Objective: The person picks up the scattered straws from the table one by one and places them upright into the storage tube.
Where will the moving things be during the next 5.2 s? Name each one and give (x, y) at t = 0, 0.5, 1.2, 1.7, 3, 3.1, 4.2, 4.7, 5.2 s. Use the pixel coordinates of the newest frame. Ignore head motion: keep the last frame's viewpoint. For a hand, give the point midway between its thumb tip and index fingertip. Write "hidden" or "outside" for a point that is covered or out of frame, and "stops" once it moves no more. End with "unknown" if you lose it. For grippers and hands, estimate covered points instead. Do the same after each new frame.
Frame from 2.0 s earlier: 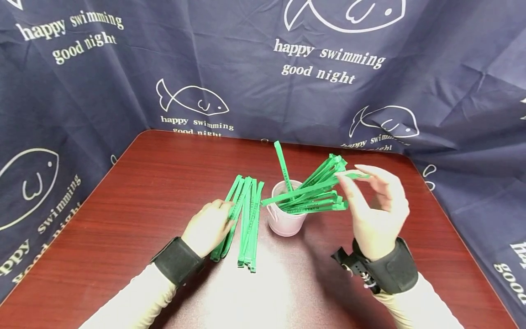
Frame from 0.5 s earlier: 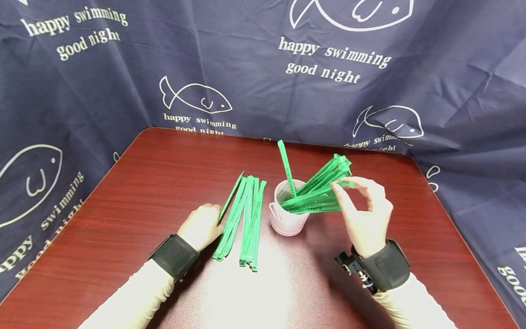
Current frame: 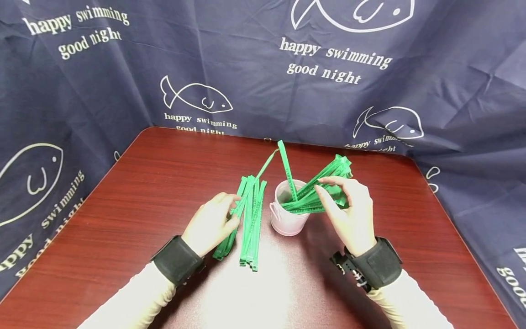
green wrapped straw: (248, 189) (283, 196) (318, 182) (321, 187) hidden hidden hidden hidden hidden
green wrapped straw: hidden hidden hidden (230, 213) (286, 191) (295, 194) (330, 183) (314, 196) hidden
green wrapped straw: hidden hidden hidden hidden hidden hidden (227, 212) (230, 205) (257, 186)
left hand: (234, 209) (261, 216) (243, 217) (221, 228) (258, 213) (263, 216) (220, 227) (219, 218) (242, 207)
right hand: (318, 185) (313, 180) (355, 169) (348, 170) (313, 178) (315, 180) (351, 172) (319, 186) (314, 179)

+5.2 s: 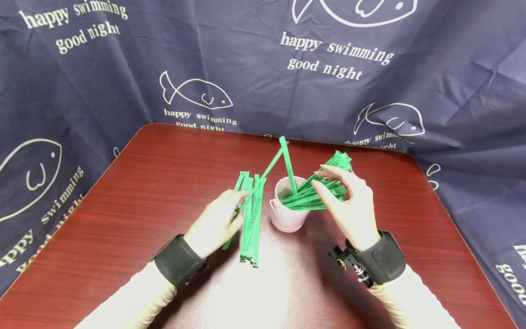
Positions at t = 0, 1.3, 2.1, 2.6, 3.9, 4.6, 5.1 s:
green wrapped straw: (257, 183) (342, 178) (313, 192) hidden hidden hidden hidden
green wrapped straw: hidden (227, 205) (226, 207) (232, 187) (337, 174) (313, 187) hidden
bunch of green wrapped straws: hidden hidden hidden hidden (246, 210) (235, 210) (231, 195)
left hand: (242, 204) (215, 225) (211, 228) (215, 217) (236, 222) (223, 226) (218, 215)
right hand: (314, 176) (370, 167) (319, 181) (325, 170) (369, 158) (332, 167) (343, 161)

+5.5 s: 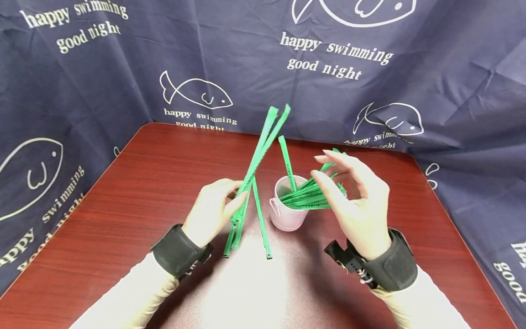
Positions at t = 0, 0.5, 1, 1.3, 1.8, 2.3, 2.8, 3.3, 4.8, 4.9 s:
bunch of green wrapped straws: (256, 163) (312, 180) (343, 172) (345, 172) (316, 189) (316, 193) hidden hidden hidden hidden
bunch of green wrapped straws: (238, 222) (238, 222) (238, 222) (244, 204) (241, 201) (231, 204) (242, 179) (314, 180) (315, 186) hidden
green wrapped straw: hidden hidden hidden hidden hidden hidden hidden (237, 191) (234, 194) (241, 180)
left hand: (245, 192) (279, 217) (262, 215) (262, 233) (231, 215) (215, 219) (234, 195) (277, 208) (220, 213) (224, 206)
right hand: (317, 165) (308, 170) (339, 164) (334, 168) (297, 192) (294, 193) (323, 181) (320, 167) (302, 187) (299, 184)

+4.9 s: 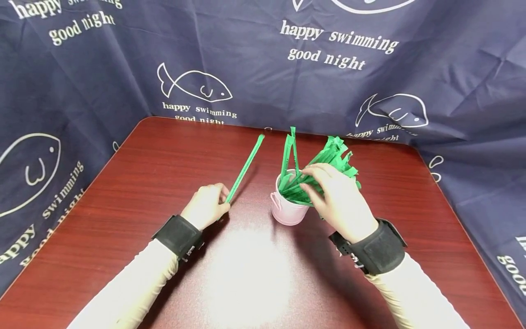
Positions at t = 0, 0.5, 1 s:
green wrapped straw: (241, 175) (314, 161) (337, 163)
left hand: (225, 201) (271, 187) (266, 190)
right hand: (300, 180) (328, 142) (371, 141)

